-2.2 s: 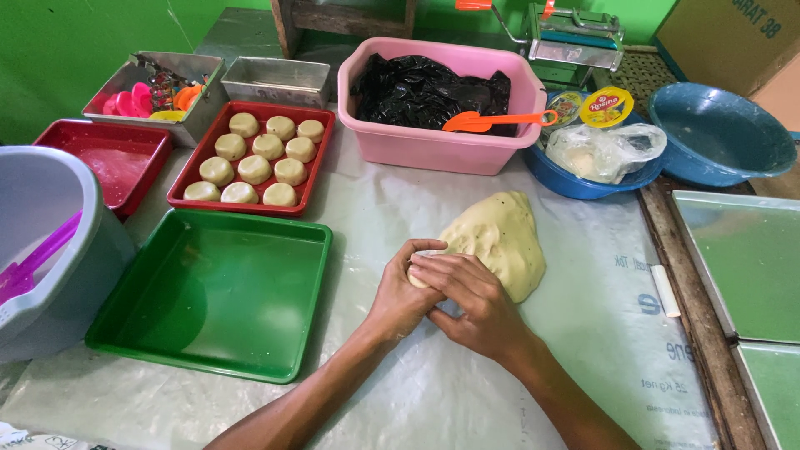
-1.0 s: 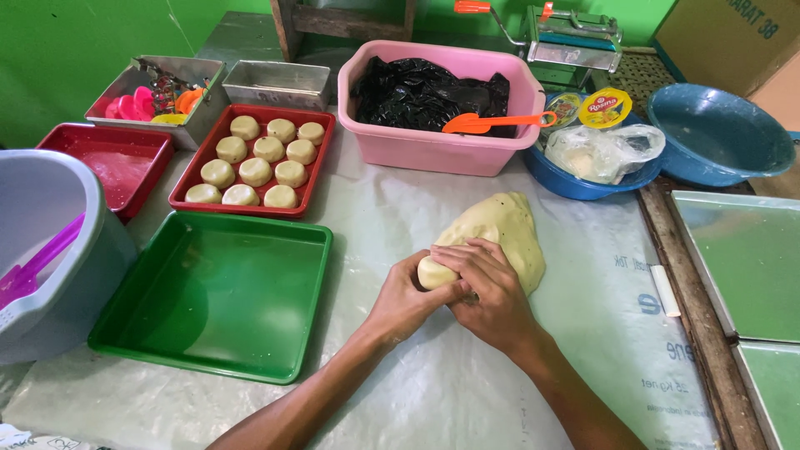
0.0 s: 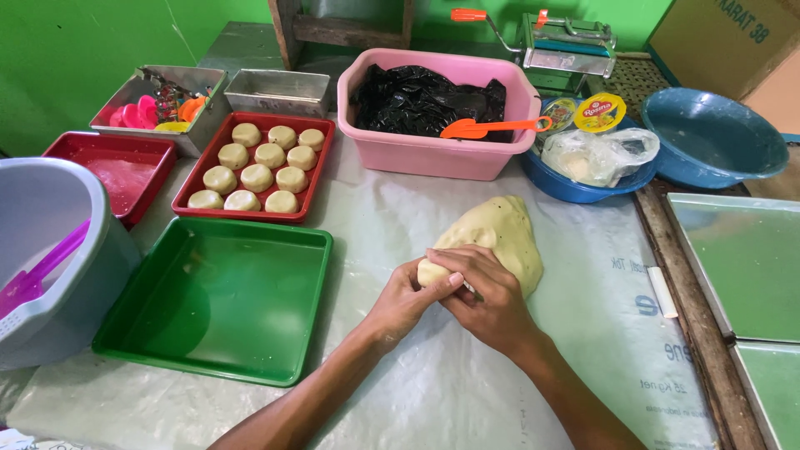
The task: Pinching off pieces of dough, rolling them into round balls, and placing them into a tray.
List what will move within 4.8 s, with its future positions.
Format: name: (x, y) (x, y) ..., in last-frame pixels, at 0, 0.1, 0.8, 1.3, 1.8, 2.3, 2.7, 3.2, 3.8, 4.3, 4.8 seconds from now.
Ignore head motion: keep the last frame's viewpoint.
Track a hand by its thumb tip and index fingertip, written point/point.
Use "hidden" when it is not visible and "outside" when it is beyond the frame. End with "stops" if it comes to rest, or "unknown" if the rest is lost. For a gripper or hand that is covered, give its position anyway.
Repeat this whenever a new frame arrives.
left hand: (473, 280)/(465, 279) (471, 289)/(459, 280) (439, 268)/(429, 237) (448, 269)/(427, 233) (456, 279)/(435, 231) (442, 266)/(428, 239) (458, 276)/(442, 234) (464, 282)/(459, 243) (452, 275)/(432, 228) (435, 255)/(429, 227) (443, 274)/(438, 235)
right hand: (436, 277)/(431, 255) (436, 277)/(428, 258) (426, 297)/(428, 243) (425, 302)/(426, 249) (426, 300)/(433, 249) (427, 305)/(425, 256) (431, 302)/(430, 251) (437, 294)/(435, 248) (443, 292)/(437, 234) (449, 266)/(439, 246) (432, 311)/(424, 266)

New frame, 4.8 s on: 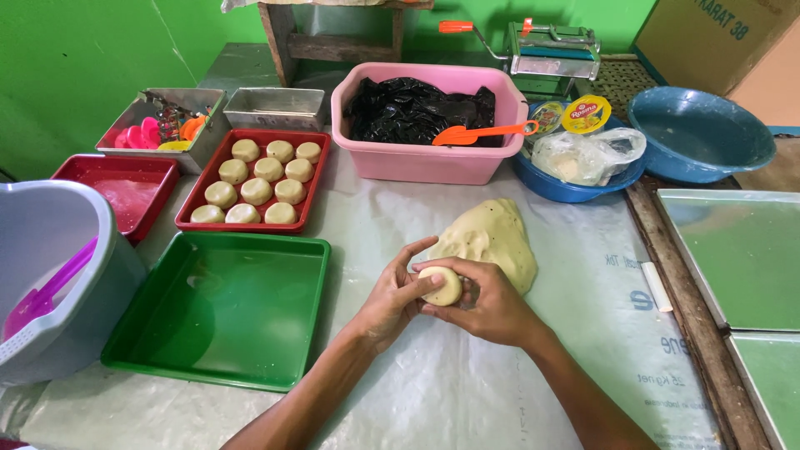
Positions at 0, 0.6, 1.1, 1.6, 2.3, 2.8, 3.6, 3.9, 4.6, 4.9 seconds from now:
small round dough ball: (439, 285) (451, 298) (448, 295) (446, 283) (425, 290) (420, 288) (418, 285) (424, 290) (448, 296) (450, 300)
left hand: (436, 279)/(431, 240) (452, 295)/(435, 244) (442, 283)/(432, 245) (442, 273)/(451, 250) (452, 303)/(442, 256) (448, 313)/(439, 256) (454, 301)/(430, 247) (433, 281)/(424, 240) (458, 303)/(435, 248) (460, 307)/(436, 247)
right hand: (426, 316)/(417, 272) (422, 308)/(422, 282) (422, 302)/(422, 280) (426, 295)/(429, 268) (422, 297)/(415, 279) (419, 303)/(407, 281) (426, 304)/(419, 266) (412, 314)/(414, 266) (425, 298)/(424, 277) (424, 301)/(419, 274)

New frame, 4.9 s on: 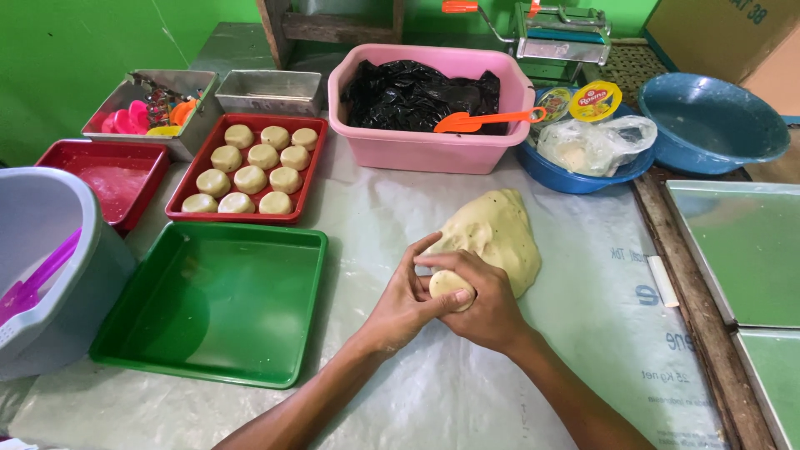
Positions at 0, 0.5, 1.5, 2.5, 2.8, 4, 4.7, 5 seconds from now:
small round dough ball: (451, 290) (457, 288) (432, 272) (449, 263) (440, 261) (428, 268) (440, 279) (444, 277)
left hand: (461, 297)/(437, 235) (457, 288)/(442, 242) (447, 278)/(414, 238) (459, 285)/(447, 271) (448, 262)/(451, 267) (439, 255)/(446, 277) (446, 272)/(417, 240) (454, 286)/(421, 232)
right hand: (424, 291)/(419, 262) (428, 294)/(430, 277) (432, 289)/(415, 246) (451, 273)/(438, 234) (437, 279)/(436, 236) (422, 300)/(425, 245) (429, 299)/(423, 260) (429, 311)/(419, 255)

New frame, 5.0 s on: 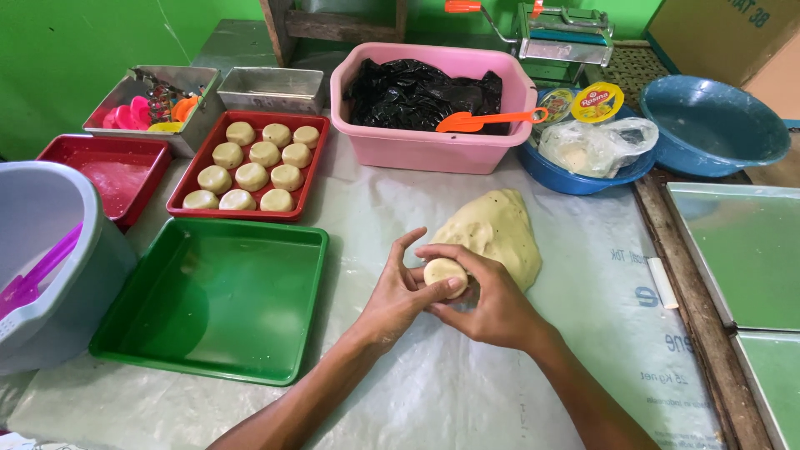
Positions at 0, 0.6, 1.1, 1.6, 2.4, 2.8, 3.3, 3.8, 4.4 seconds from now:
small round dough ball: (445, 276) (447, 282) (450, 278) (451, 278) (443, 275) (432, 268) (423, 277) (422, 281) (421, 285)
left hand: (455, 285)/(421, 232) (454, 288)/(421, 230) (449, 281)/(425, 234) (454, 288)/(434, 231) (460, 298)/(441, 233) (450, 270)/(451, 243) (470, 292)/(453, 279) (469, 297)/(448, 289) (467, 308)/(452, 294)
right hand: (430, 310)/(421, 254) (432, 310)/(421, 263) (425, 306)/(422, 256) (428, 312)/(423, 257) (430, 298)/(429, 253) (437, 284)/(431, 245) (429, 279)/(421, 260) (437, 281)/(418, 262) (425, 292)/(403, 275)

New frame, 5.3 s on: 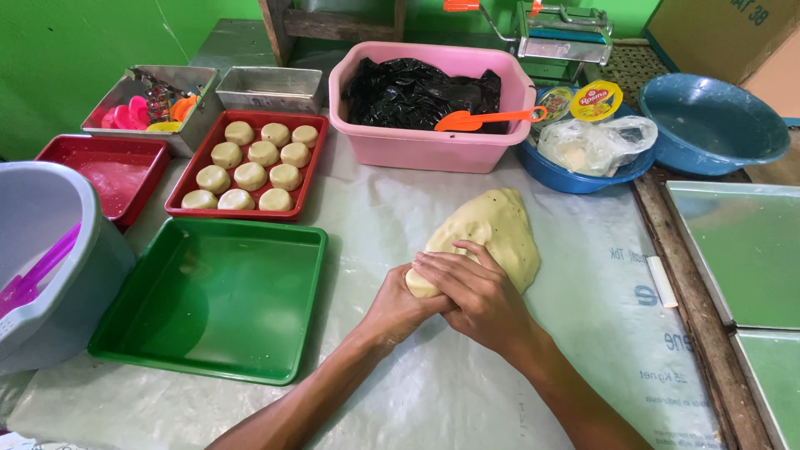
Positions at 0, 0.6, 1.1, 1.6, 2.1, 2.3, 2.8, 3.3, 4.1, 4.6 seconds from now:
small round dough ball: (424, 281) (421, 272) (424, 276) (466, 231) (259, 211) (189, 247) (171, 263) (170, 264) (183, 256) (183, 256)
left hand: (466, 303)/(448, 289) (465, 285)/(451, 269) (448, 283)/(418, 233) (413, 255)/(409, 244) (408, 288)/(406, 272) (402, 294)/(403, 290) (443, 291)/(433, 275) (438, 301)/(430, 282) (436, 302)/(436, 278) (428, 289)/(400, 238)
right hand: (423, 286)/(414, 265) (423, 289)/(416, 245) (424, 290)/(419, 258) (468, 228)/(460, 204) (214, 237)/(201, 211) (172, 273)/(139, 249) (159, 274)/(144, 256) (157, 264)/(117, 261) (215, 289)/(192, 270) (466, 231)/(455, 217)

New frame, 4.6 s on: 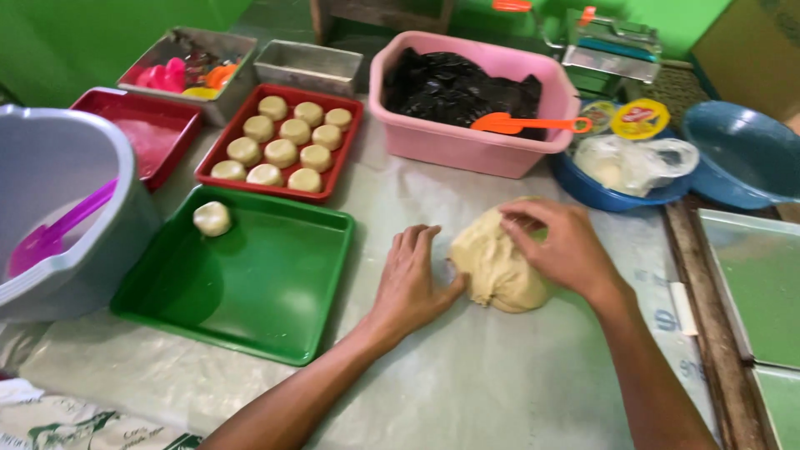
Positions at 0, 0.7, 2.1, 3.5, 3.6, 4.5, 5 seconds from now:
large lump of dough: (502, 260) (518, 244) (525, 251) stops
small ragged piece of dough: hidden hidden (543, 270) (561, 275) (565, 274) (582, 279) (538, 273)
left hand: (462, 281)/(440, 229) (477, 281)/(477, 237) (537, 300)/(514, 223) (530, 284)/(528, 239) (532, 285)/(527, 241) (531, 287)/(527, 243) (520, 299)/(527, 242)
right hand: (508, 230)/(499, 215) (491, 296)/(489, 256) (531, 277)/(524, 252) (544, 277)/(532, 261) (545, 276)/(535, 259) (577, 243)/(561, 233) (515, 285)/(520, 252)

